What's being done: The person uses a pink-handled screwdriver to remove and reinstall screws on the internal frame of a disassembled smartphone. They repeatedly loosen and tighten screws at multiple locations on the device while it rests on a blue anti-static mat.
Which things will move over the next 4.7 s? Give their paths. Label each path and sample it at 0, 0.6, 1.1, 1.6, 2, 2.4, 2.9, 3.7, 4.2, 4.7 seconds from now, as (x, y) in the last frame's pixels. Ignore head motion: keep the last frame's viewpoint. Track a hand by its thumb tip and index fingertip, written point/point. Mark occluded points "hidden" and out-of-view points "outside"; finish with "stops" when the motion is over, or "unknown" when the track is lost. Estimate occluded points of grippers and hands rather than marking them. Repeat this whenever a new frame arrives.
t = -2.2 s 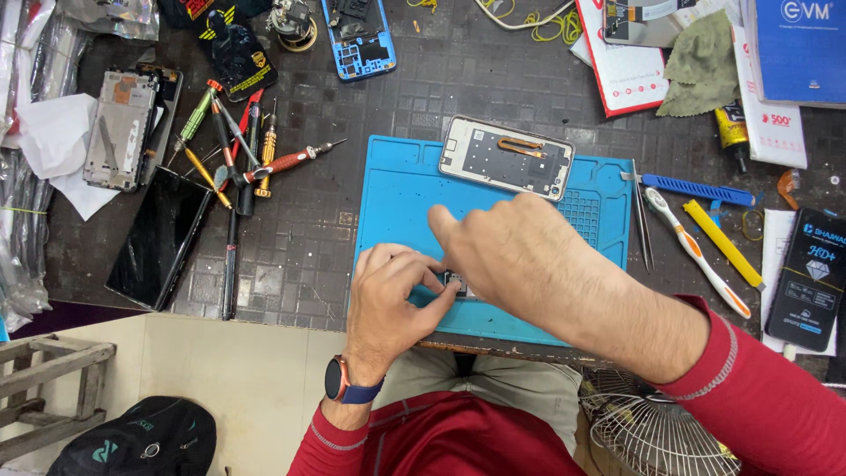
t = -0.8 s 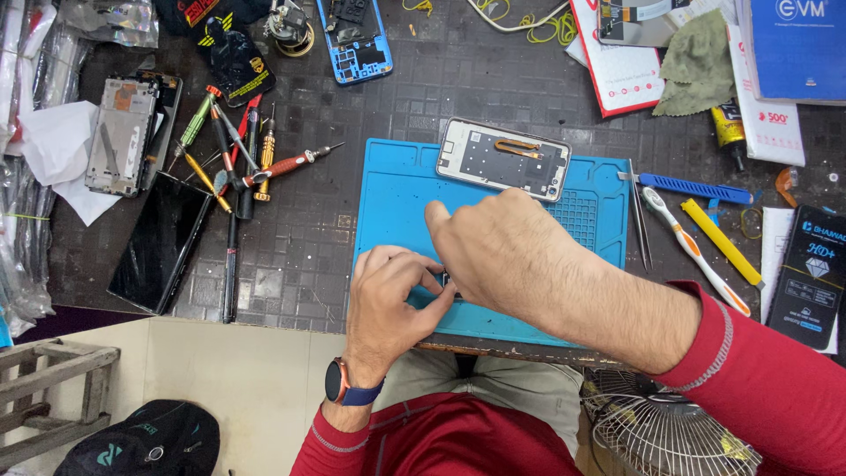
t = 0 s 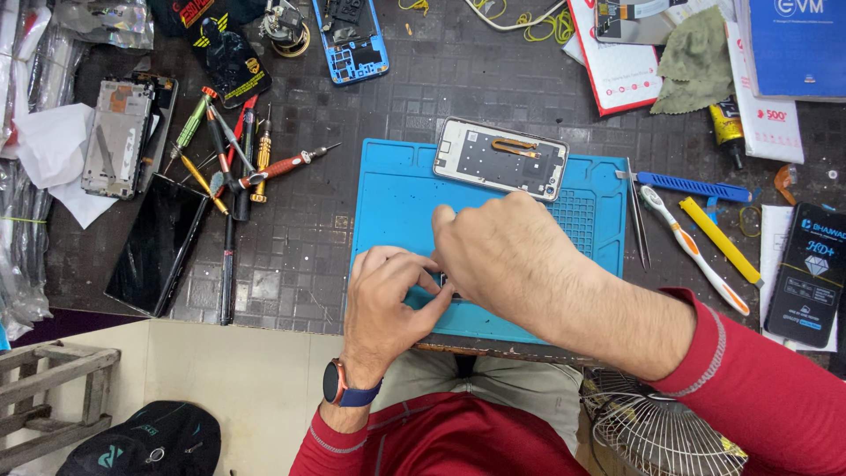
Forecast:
pink-handled screwdriver: hidden hidden hidden hidden hidden (496, 248) (488, 254) hidden hidden (450, 266)
left hand: (447, 288)/(429, 291) (443, 289)/(428, 291) (446, 291)/(427, 289) (444, 291)/(427, 290) (443, 290)/(428, 290) (446, 284)/(428, 289) (446, 284)/(428, 289) (444, 289)/(429, 275) (443, 288)/(430, 270) (444, 286)/(433, 276)
right hand: (461, 264)/(475, 239) (456, 264)/(471, 245) (436, 268)/(460, 244) (448, 274)/(452, 242) (447, 266)/(452, 233) (467, 260)/(511, 220) (464, 267)/(498, 231) (440, 287)/(429, 274) (445, 279)/(437, 265) (446, 277)/(453, 246)

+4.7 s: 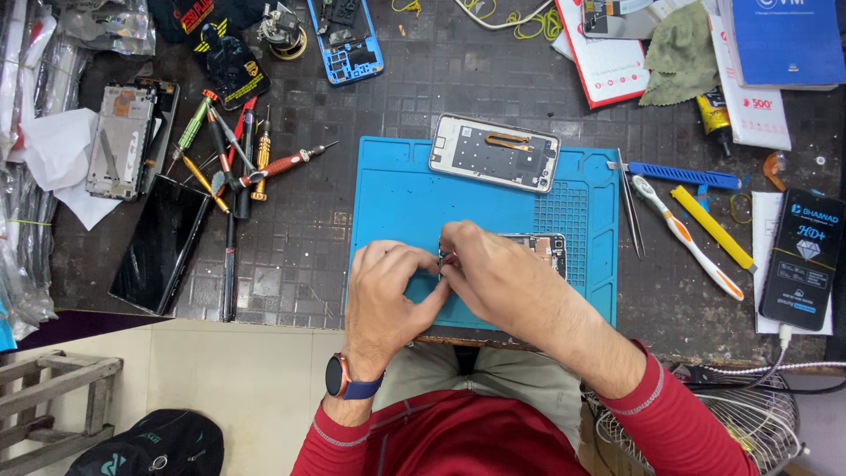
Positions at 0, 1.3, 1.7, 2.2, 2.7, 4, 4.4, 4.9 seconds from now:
pink-handled screwdriver: (448, 259) (559, 169) (522, 212) (513, 215) (515, 217) hidden hidden hidden
left hand: (443, 280)/(432, 270) (445, 276)/(435, 270) (446, 278)/(451, 245) (443, 272)/(448, 246) (444, 270)/(449, 245) (443, 270)/(448, 244) (443, 270)/(440, 248) (440, 269)/(446, 240)
right hand: (444, 270)/(450, 239) (546, 167)/(579, 153) (501, 217)/(543, 184) (495, 222)/(532, 189) (497, 224)/(532, 190) (463, 245)/(476, 219) (445, 246)/(438, 220) (466, 233)/(489, 216)

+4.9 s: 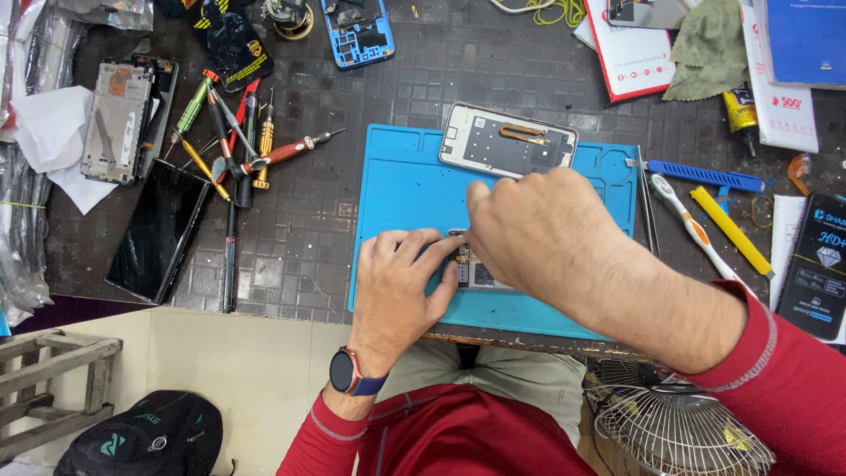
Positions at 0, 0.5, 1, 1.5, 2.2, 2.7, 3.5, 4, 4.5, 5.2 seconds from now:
pink-handled screwdriver: hidden hidden hidden hidden hidden (473, 224) (501, 180) (546, 213) (529, 269) (523, 280)
left hand: (451, 267)/(459, 238) (450, 269)/(457, 242) (456, 270)/(460, 241) (475, 297)/(460, 244) (476, 297)/(459, 243) (474, 298)/(460, 243) (472, 290)/(454, 252) (477, 287)/(452, 253) (473, 297)/(467, 266) (471, 297)/(464, 270)
right hand: (481, 232)/(506, 215) (480, 227)/(484, 205) (493, 234)/(494, 219) (482, 235)/(487, 204) (485, 232)/(496, 199) (471, 231)/(481, 199) (483, 193)/(517, 141) (518, 223)/(588, 170) (503, 279)/(558, 235) (497, 286)/(545, 258)

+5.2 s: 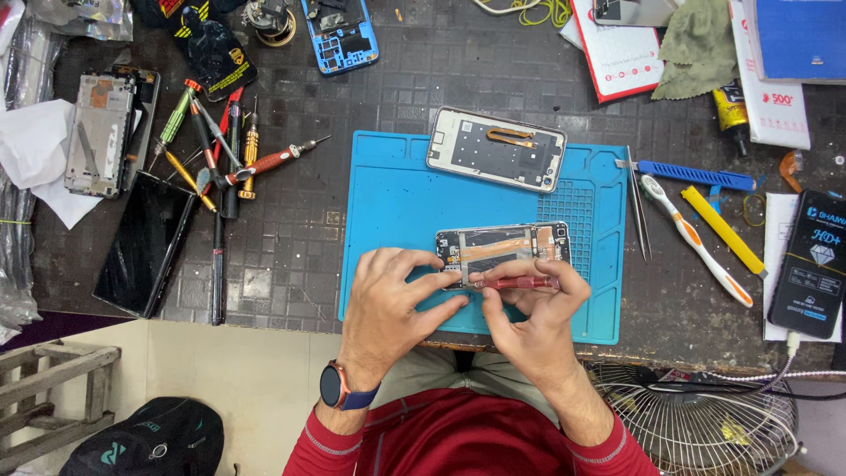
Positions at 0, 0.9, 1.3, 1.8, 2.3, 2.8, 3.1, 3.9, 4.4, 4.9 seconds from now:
pink-handled screwdriver: (513, 283) hidden hidden hidden hidden hidden hidden hidden (501, 178) (482, 154)
left hand: (462, 302)/(453, 275) (458, 301)/(443, 281) (452, 296)/(451, 276) (449, 295)/(447, 278) stops
right hand: (487, 290)/(533, 261) (456, 297)/(455, 281) (464, 284)/(501, 278) (484, 295)/(475, 262) (494, 295)/(493, 265) (484, 286)/(486, 260) (489, 295)/(476, 261) (457, 281)/(477, 269) (493, 192)/(503, 192) (476, 164)/(490, 161)

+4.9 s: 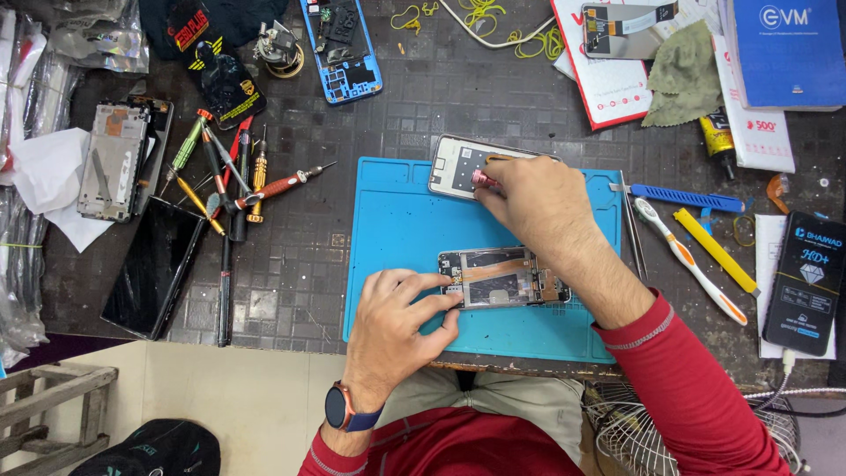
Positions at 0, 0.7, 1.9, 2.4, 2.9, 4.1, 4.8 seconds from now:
pink-handled screwdriver: (484, 180) (465, 169) (432, 203) (488, 173) (478, 199) (521, 237) (498, 278)
left hand: (452, 312)/(455, 297) (454, 312)/(457, 298) (453, 314)/(456, 300) (453, 315)/(454, 300) (451, 315)/(452, 300) (451, 314)/(449, 300) (445, 317)/(443, 284)
right hand: (478, 189)/(491, 186) (478, 185)/(494, 177) (434, 211)/(457, 211) (502, 194)/(489, 170) (470, 210)/(469, 194) (497, 254)/(547, 194) (476, 296)/(525, 240)

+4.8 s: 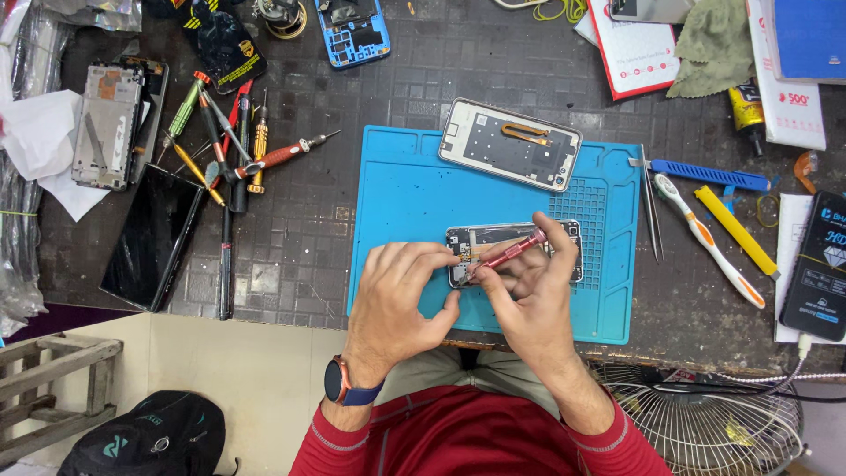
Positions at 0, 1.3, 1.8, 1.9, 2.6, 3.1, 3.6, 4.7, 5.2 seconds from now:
pink-handled screwdriver: (508, 254) hidden hidden hidden hidden hidden hidden (499, 189) (476, 181)
right hand: (484, 272)/(537, 215) (460, 300)/(481, 271) (446, 308)/(452, 284) (474, 307)/(460, 267) (473, 289)/(480, 264) (457, 295)/(494, 277) (467, 320)/(469, 275) (488, 195)/(515, 160) (473, 182)/(493, 160)

